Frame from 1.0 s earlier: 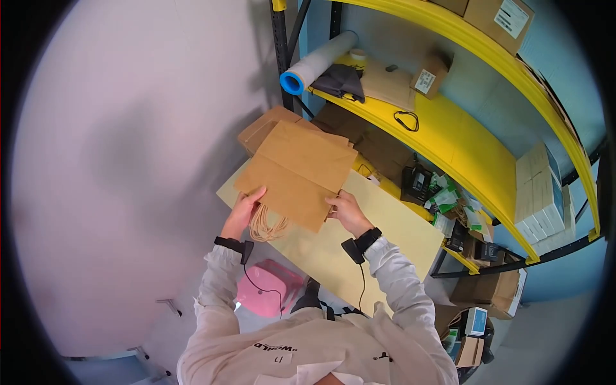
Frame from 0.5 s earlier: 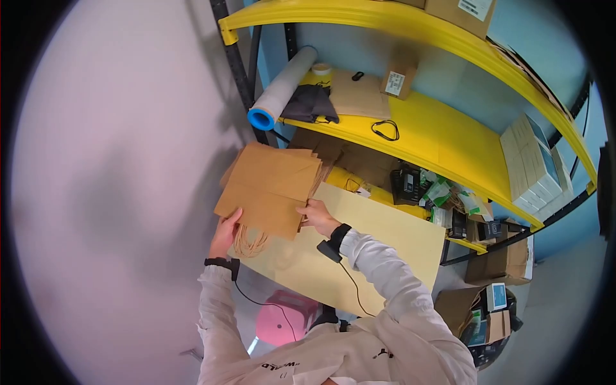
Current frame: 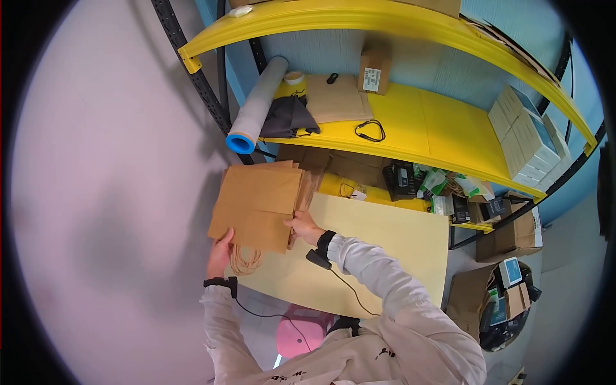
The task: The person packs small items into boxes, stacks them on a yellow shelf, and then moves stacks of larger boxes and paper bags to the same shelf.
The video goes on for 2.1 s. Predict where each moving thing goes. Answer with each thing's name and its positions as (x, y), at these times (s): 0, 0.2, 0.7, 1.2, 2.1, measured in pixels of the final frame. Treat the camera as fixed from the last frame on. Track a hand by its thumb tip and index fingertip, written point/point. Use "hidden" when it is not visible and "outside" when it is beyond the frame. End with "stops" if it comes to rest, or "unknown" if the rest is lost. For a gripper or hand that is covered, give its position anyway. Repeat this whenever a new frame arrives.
stack of brown paper bags: (256, 206) (257, 206) (292, 212) (318, 153) (318, 113)
left hand: (230, 229)/(232, 223) (231, 231)/(233, 225) (264, 247)/(262, 237) (283, 184)/(281, 173) (290, 134)/(290, 132)
right hand: (283, 220)/(283, 216) (285, 220)/(284, 217) (332, 234)/(328, 227) (360, 174)/(356, 169) (352, 142)/(353, 132)

